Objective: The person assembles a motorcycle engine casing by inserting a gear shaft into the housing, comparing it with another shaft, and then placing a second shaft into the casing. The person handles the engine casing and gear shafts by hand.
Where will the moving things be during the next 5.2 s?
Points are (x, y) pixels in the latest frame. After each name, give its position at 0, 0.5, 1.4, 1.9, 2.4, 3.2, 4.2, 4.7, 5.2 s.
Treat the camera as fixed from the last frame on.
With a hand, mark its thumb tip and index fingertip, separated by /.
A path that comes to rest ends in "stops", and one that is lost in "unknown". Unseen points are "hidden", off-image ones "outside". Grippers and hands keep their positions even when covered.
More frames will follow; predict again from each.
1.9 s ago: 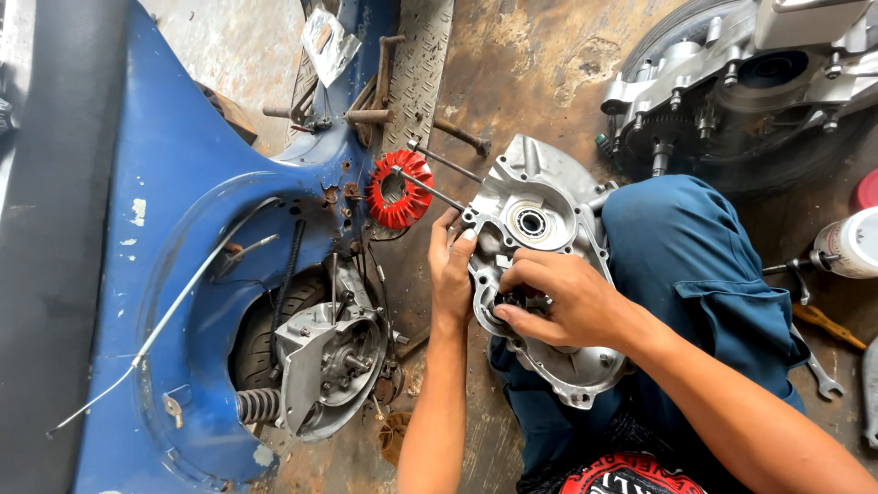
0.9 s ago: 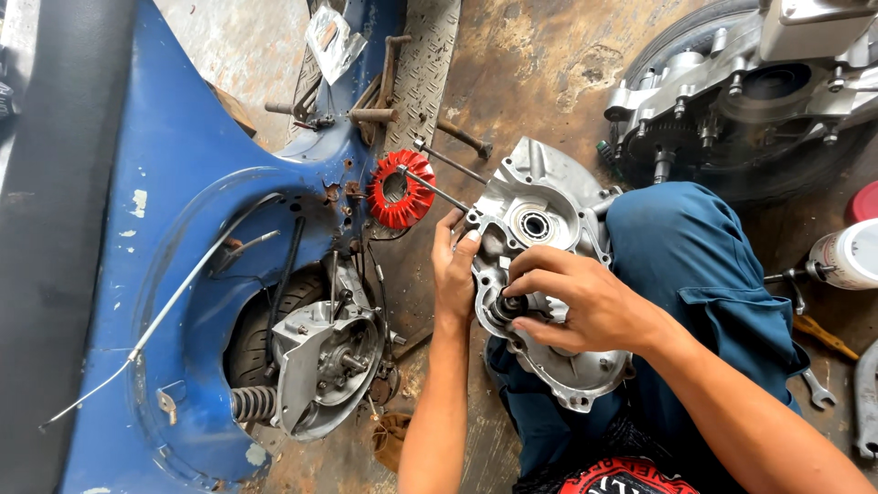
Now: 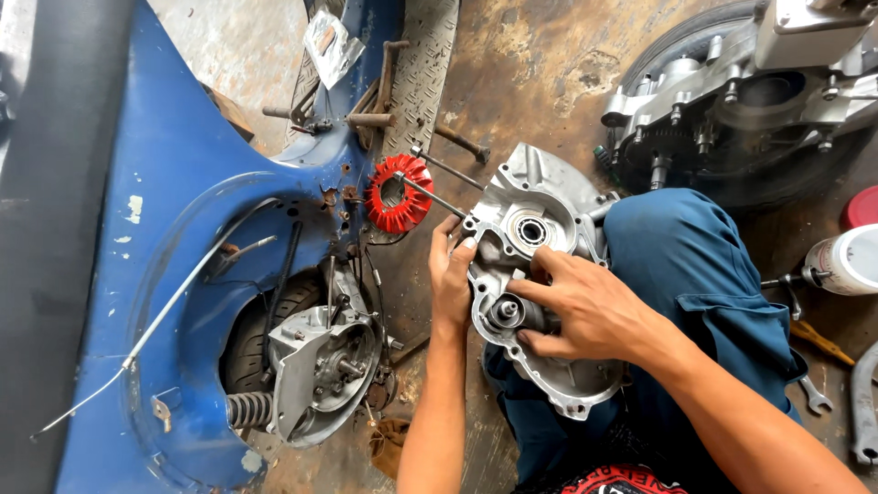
right hand: (523, 332)/(512, 290) (520, 331)/(498, 296) (513, 328)/(494, 292) (510, 328)/(492, 293) (509, 327)/(494, 295) (506, 327)/(491, 295) (505, 325)/(500, 303) (494, 324)/(489, 295) (492, 322)/(490, 294)

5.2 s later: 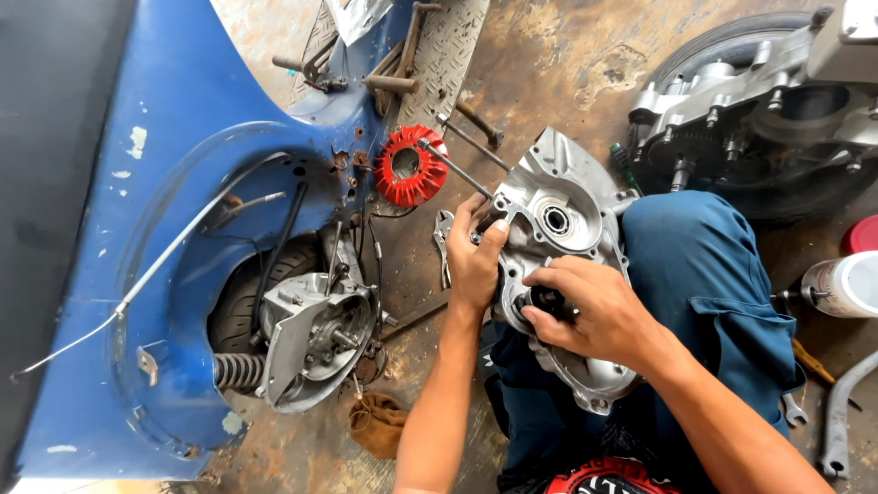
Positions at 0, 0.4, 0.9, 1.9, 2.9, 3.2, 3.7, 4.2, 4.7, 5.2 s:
silver engine casing half: (560, 268) (559, 275) (557, 274) (558, 279) (525, 281) (522, 281) (527, 281) (532, 277) (529, 275) (526, 274)
steel shaft with toothed sector gear: (546, 298) (709, 263) (699, 262) (653, 290) (787, 260) (771, 262) (759, 267) stops
darker steel shaft with toothed sector gear: (800, 295) (800, 295) (800, 295) (800, 295) (800, 295) (800, 295) (801, 296) (802, 296) (800, 302) outside
left hand: (507, 224)/(490, 193) (492, 236)/(483, 205) (492, 239)/(485, 206) (469, 252)/(471, 213) (483, 242)/(461, 207) (476, 243)/(461, 210) (487, 238)/(475, 205) (479, 238)/(470, 203) (473, 240)/(468, 207) (464, 247)/(458, 216)
right hand: (528, 305)/(526, 277) (773, 255)/(757, 214) (762, 246)/(728, 211) (721, 277)/(689, 241) (759, 262)/(777, 252) (754, 263)/(773, 259) (748, 267)/(766, 266) (791, 284)/(816, 279) (766, 313)/(793, 291) outside

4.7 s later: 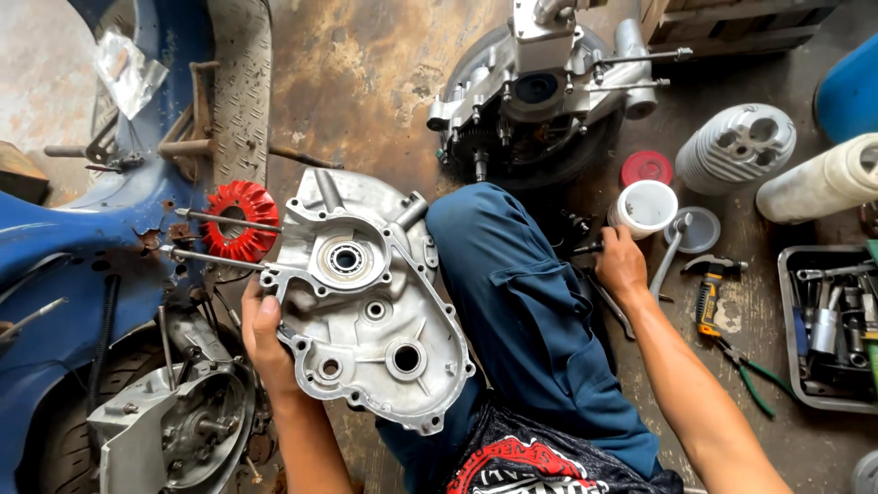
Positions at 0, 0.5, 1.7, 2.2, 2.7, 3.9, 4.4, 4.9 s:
steel shaft with toothed sector gear: (578, 225) (578, 225) (580, 223) (589, 226) (588, 238) (642, 224) (649, 220) (667, 221)
darker steel shaft with toothed sector gear: (595, 247) (618, 208) (500, 204) (518, 218) (542, 239) (532, 239) (529, 228) (547, 219)
left hand: (264, 298)/(263, 262) (261, 307)/(259, 273) (524, 204)/(518, 191) (538, 223)/(533, 205) (556, 255)/(560, 214) (543, 253)/(574, 221) (532, 238)/(573, 198) (553, 259)/(595, 216)
right hand: (595, 257)/(605, 233) (632, 221)/(642, 194) (582, 208)/(595, 193) (583, 231)/(597, 215) (574, 241)/(602, 206) (619, 226)/(664, 194) (613, 265)/(658, 177) (629, 255)/(663, 209)

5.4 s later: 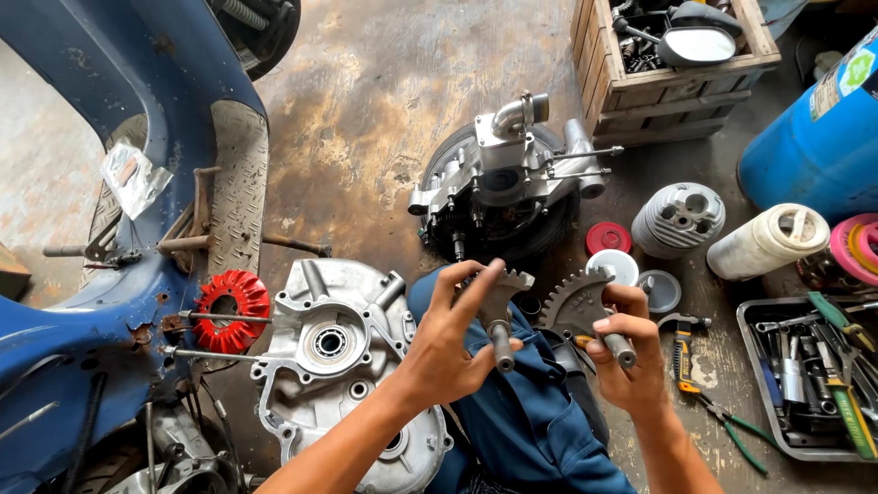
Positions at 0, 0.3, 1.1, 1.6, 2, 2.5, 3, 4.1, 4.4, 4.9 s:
steel shaft with toothed sector gear: (594, 318) (593, 326) (590, 336) (592, 327) (595, 328) (588, 339) (589, 344) (589, 341) (588, 342) (592, 331)
left hand: (516, 340)/(498, 265) (518, 351)/(483, 256) (522, 353)/(476, 258) (523, 354)/(476, 259) (522, 353)/(477, 259) (520, 349)/(474, 254) (519, 351)/(472, 259) (521, 355)/(472, 264) (517, 356)/(471, 264) (512, 354)/(469, 284)
right hand: (585, 344)/(601, 326) (575, 351)/(595, 341) (572, 360)/(591, 350) (577, 356)/(593, 343) (578, 355)/(594, 343) (575, 363)/(590, 353) (570, 368)/(584, 358) (572, 364)/(581, 355) (571, 364)/(578, 353) (574, 353)/(582, 343)

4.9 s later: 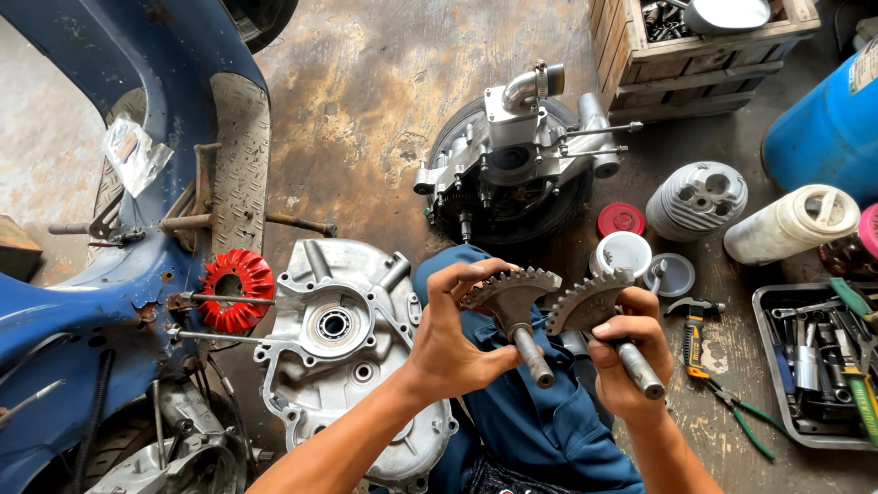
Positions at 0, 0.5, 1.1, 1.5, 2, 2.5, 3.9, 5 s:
steel shaft with toothed sector gear: (609, 322) (618, 318) (615, 310) (609, 306) (598, 296) (597, 291) (595, 304) (608, 285)
darker steel shaft with toothed sector gear: (517, 316) (519, 313) (517, 310) (514, 300) (498, 280) (492, 278) (505, 298) (517, 309)
left hand: (524, 345)/(480, 272) (519, 344)/(481, 268) (520, 341)/(485, 262) (523, 336)/(480, 255) (515, 321)/(464, 241) (518, 310)/(456, 236) (524, 335)/(476, 263) (531, 338)/(496, 269)
right hand: (588, 345)/(597, 335) (596, 335)/(606, 326) (595, 327)/(604, 317) (590, 328)/(602, 313) (572, 325)/(589, 288) (575, 308)/(587, 278) (565, 344)/(602, 297) (580, 300)/(593, 281)

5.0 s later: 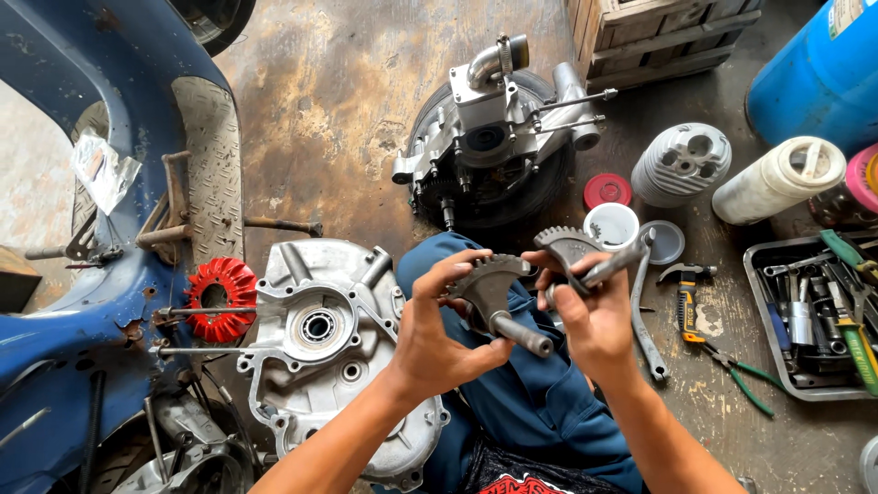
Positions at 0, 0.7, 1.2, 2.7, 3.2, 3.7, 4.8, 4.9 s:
steel shaft with toothed sector gear: (587, 268) (574, 260) (592, 227) (547, 247) (560, 238) (560, 237) (556, 230) (556, 230)
darker steel shaft with toothed sector gear: (494, 302) (500, 310) (535, 248) (556, 282) (554, 275) (556, 274) hidden hidden
left hand: (512, 330)/(467, 263) (503, 334)/(482, 257) (475, 306)/(461, 243) (395, 317)/(382, 274) (393, 316)/(379, 273) (378, 331)/(354, 285) (447, 344)/(451, 302) (453, 344)/(459, 307)
right hand: (559, 286)/(572, 265) (540, 274)/(569, 255) (547, 242)/(580, 233) (547, 256)/(552, 247) (557, 252)/(562, 240) (568, 251)/(567, 235) (534, 255)/(537, 242) (532, 254)/(536, 245)

